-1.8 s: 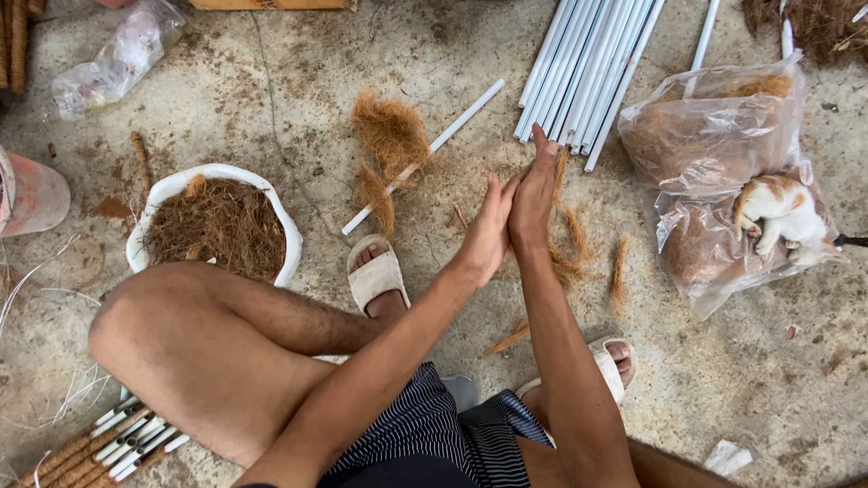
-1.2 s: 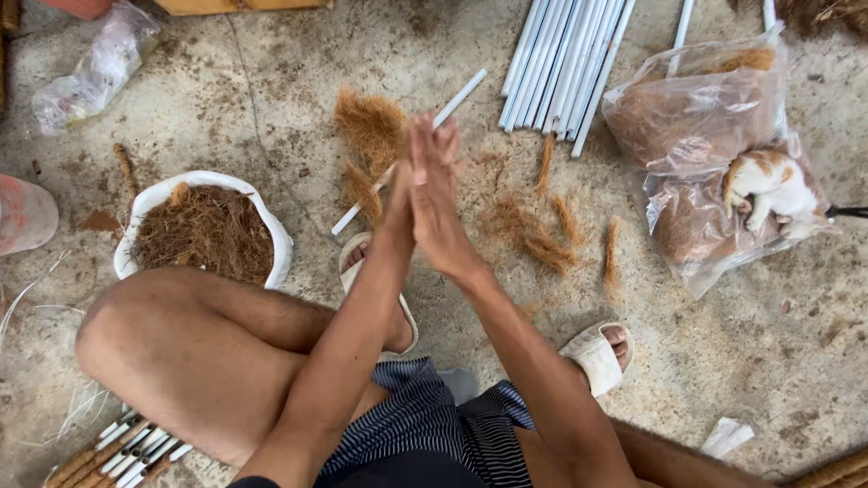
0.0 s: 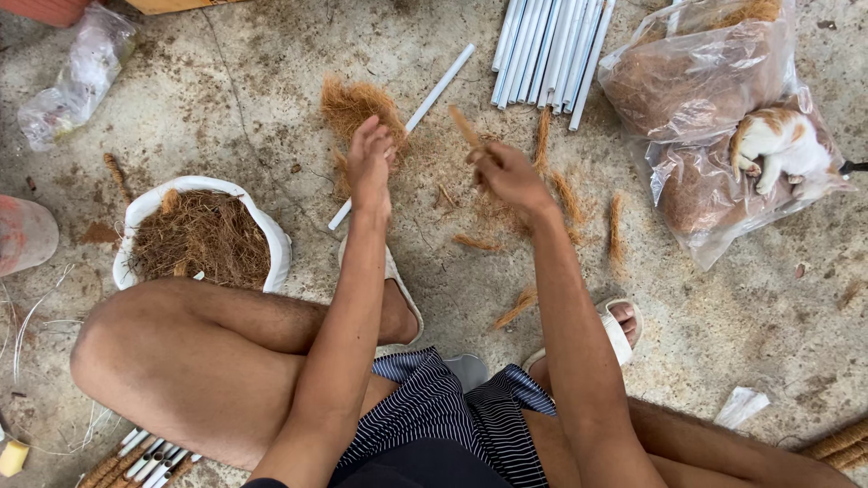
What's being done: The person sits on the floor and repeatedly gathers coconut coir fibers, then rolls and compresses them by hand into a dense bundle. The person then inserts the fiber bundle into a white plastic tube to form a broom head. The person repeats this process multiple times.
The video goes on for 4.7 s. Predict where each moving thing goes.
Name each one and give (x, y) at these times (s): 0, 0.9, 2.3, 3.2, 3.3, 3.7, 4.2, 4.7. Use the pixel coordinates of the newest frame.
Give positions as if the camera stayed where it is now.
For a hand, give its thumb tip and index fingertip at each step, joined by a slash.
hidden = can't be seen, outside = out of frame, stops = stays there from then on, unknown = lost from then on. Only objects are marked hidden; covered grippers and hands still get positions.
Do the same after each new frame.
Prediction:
small rolled coir bundle: (465, 129) (514, 135) stops
long coir fiber bundle: (343, 176) (357, 171) (391, 200) (400, 202) (405, 197) (466, 147) (428, 159) (428, 145)
left hand: (383, 138)/(380, 120) (377, 187)/(355, 185) (390, 191)/(386, 192) (376, 190)/(378, 189) (368, 189)/(369, 189) (365, 192)/(359, 194) (387, 151)/(379, 143) (436, 150)/(450, 137)
right hand: (474, 159)/(466, 167) (421, 209)/(421, 210) (401, 202)/(401, 202) (429, 185)/(426, 192) (436, 179)/(431, 185) (482, 142)/(474, 132) (433, 162)/(430, 160) (462, 133)/(442, 119)

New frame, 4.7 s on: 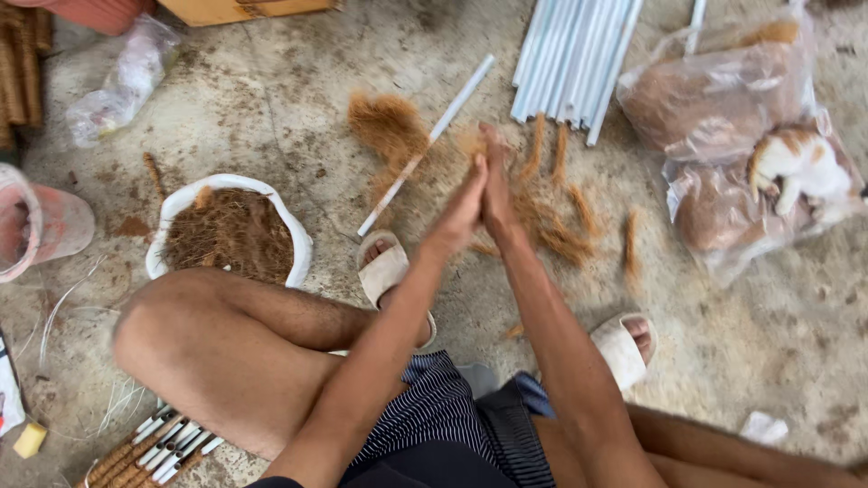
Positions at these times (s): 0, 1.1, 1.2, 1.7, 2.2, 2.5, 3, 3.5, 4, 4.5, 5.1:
long coir fiber bundle: (475, 152) (494, 151) (510, 151) (491, 182) hidden hidden hidden hidden (509, 183) (521, 169) (519, 152)
left hand: (476, 159)/(488, 149) (452, 153)/(500, 151) (462, 154)/(497, 151) (485, 163)/(496, 157) (432, 152)/(466, 130) (424, 156)/(454, 120) (456, 153)/(474, 126) (457, 151)/(483, 132) (503, 161)/(518, 153) (510, 173)/(517, 199) (502, 155)/(505, 182)
right hand: (501, 145)/(482, 131) (499, 141)/(515, 112) (523, 132)/(531, 106) (543, 125)/(509, 109) (466, 134)/(465, 93) (439, 145)/(431, 104) (491, 137)/(484, 98) (493, 133)/(499, 93) (542, 116)/(552, 88) (508, 148)/(505, 145) (550, 118)/(545, 157)

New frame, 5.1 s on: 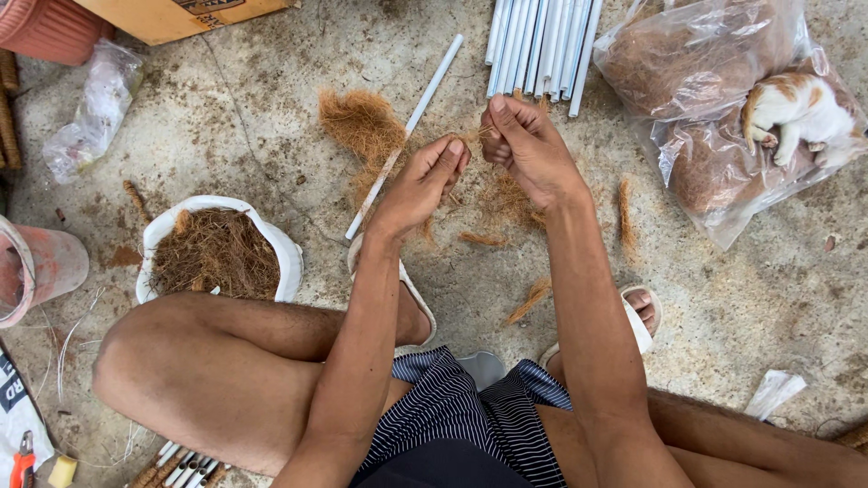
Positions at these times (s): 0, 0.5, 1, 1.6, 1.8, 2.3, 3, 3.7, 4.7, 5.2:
long coir fiber bundle: (471, 140) (480, 179) (487, 212) (485, 218) (484, 220) (483, 225) (492, 216) (470, 141) (428, 135) (447, 152)
left hand: (455, 145)/(463, 172) (433, 127)/(458, 121) (471, 161)/(484, 153) (428, 142)/(479, 139) (406, 143)/(453, 125) (430, 139)/(473, 121) (464, 147)/(469, 116) (449, 131)/(470, 106) (410, 152)/(453, 137) (425, 150)/(466, 141)
right hand: (494, 100)/(497, 141) (444, 144)/(434, 136) (468, 96)/(443, 90) (471, 110)/(472, 102) (435, 124)/(440, 74) (503, 100)/(497, 77) (528, 84)/(506, 80) (459, 125)/(450, 139) (458, 142)/(441, 108) (475, 135)/(462, 101)

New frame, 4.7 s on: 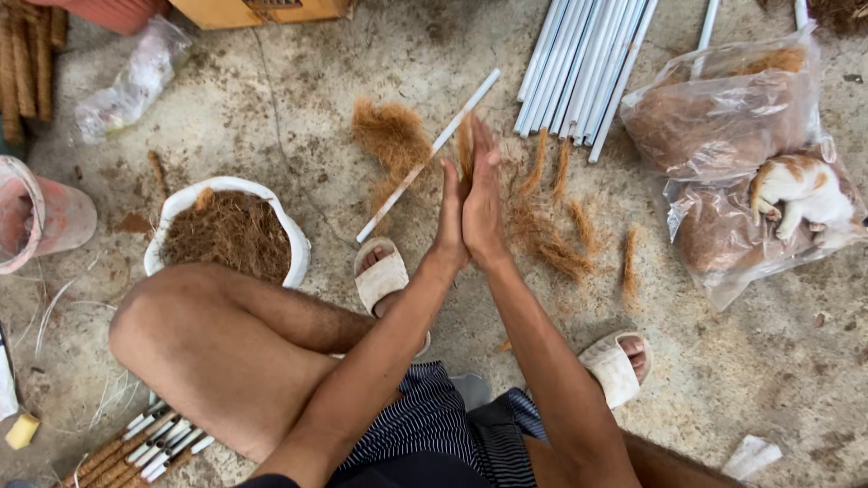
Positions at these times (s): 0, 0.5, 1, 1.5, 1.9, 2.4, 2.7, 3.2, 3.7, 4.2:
long coir fiber bundle: (465, 152) (480, 171) (453, 132) (416, 117) (377, 155) (488, 137) (527, 129) (570, 120) (511, 141) (532, 174)
left hand: (445, 166)/(487, 157) (459, 166)/(498, 163) (463, 163)/(480, 168) (456, 151)/(474, 160) (483, 167)/(502, 159) (476, 169)/(510, 165) (469, 167)/(510, 159) (476, 166)/(514, 161) (509, 180)/(517, 179) (450, 195)/(449, 186)
right hand: (497, 163)/(481, 128) (512, 159)/(502, 124) (519, 139)/(481, 145) (487, 205)/(496, 209) (483, 143)/(488, 133) (521, 133)/(528, 91) (539, 123)/(552, 86) (541, 123)/(560, 88) (559, 128)/(533, 114) (533, 177)/(527, 183)

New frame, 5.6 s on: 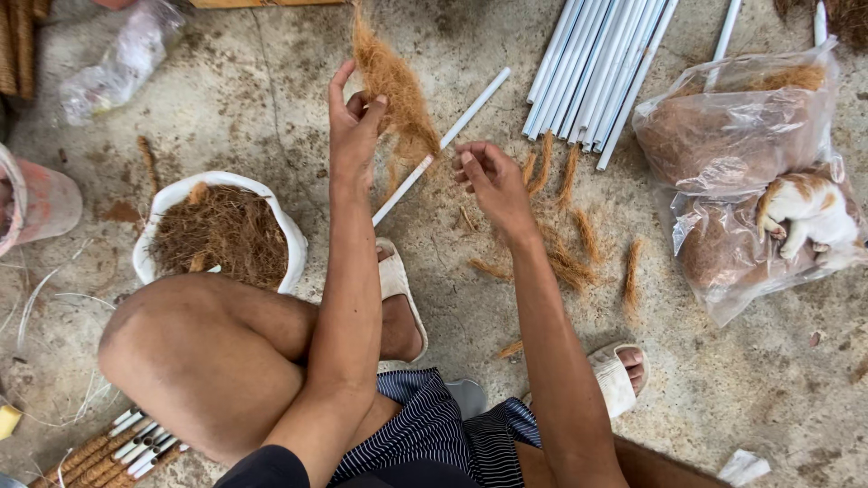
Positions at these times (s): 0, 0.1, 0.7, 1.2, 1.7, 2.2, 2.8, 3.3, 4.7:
large fluffy coir clump: (393, 88) (394, 90) (444, 165) (418, 184) (400, 175) (351, 156) (359, 293) stops
wispy coir fiber tuft: hidden hidden hidden (487, 129) (494, 144) (528, 125) (499, 160) (505, 166) (537, 160)
left hand: (384, 102)/(354, 64) (387, 99)/(363, 55) (418, 110)/(390, 91) (420, 125)/(382, 84) (412, 122)/(385, 75) (365, 116)/(335, 98) (426, 120)/(445, 100) (471, 173)/(468, 170) (498, 159)/(501, 89)
right hand: (463, 164)/(454, 157) (457, 156)/(457, 138) (480, 127)/(496, 105) (494, 141)/(499, 129) (490, 149)/(503, 121) (569, 124)/(566, 129) (521, 146)/(512, 146) (521, 154)/(520, 146) (544, 154)/(541, 152)

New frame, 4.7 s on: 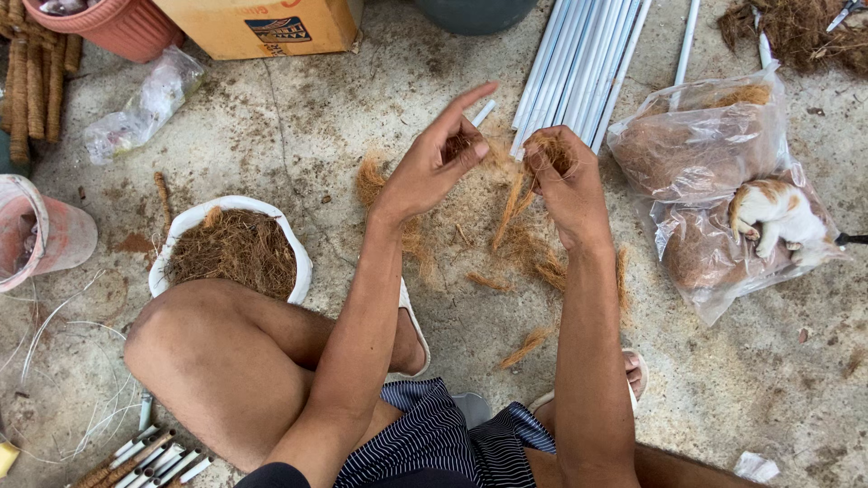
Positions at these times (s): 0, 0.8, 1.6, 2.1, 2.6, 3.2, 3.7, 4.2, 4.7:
wispy coir fiber tuft: (522, 152) (508, 160) (506, 155) (496, 143) (472, 160) (448, 160) (368, 142) (361, 151) (401, 149)
left hand: (489, 147)/(490, 93) (498, 149)/(501, 139) (503, 136)/(530, 126) (481, 126)/(520, 110) (441, 119)/(465, 138) (446, 145)/(484, 134) (354, 138)/(358, 103) (361, 143)/(390, 91) (354, 140)/(372, 96)
right hand: (528, 148)/(525, 149) (499, 177)/(496, 181) (512, 180)/(503, 194) (503, 177)/(505, 172) (493, 196)/(494, 198) (477, 153)/(464, 110) (381, 180)/(392, 158) (396, 208)/(395, 152) (403, 191)/(408, 169)

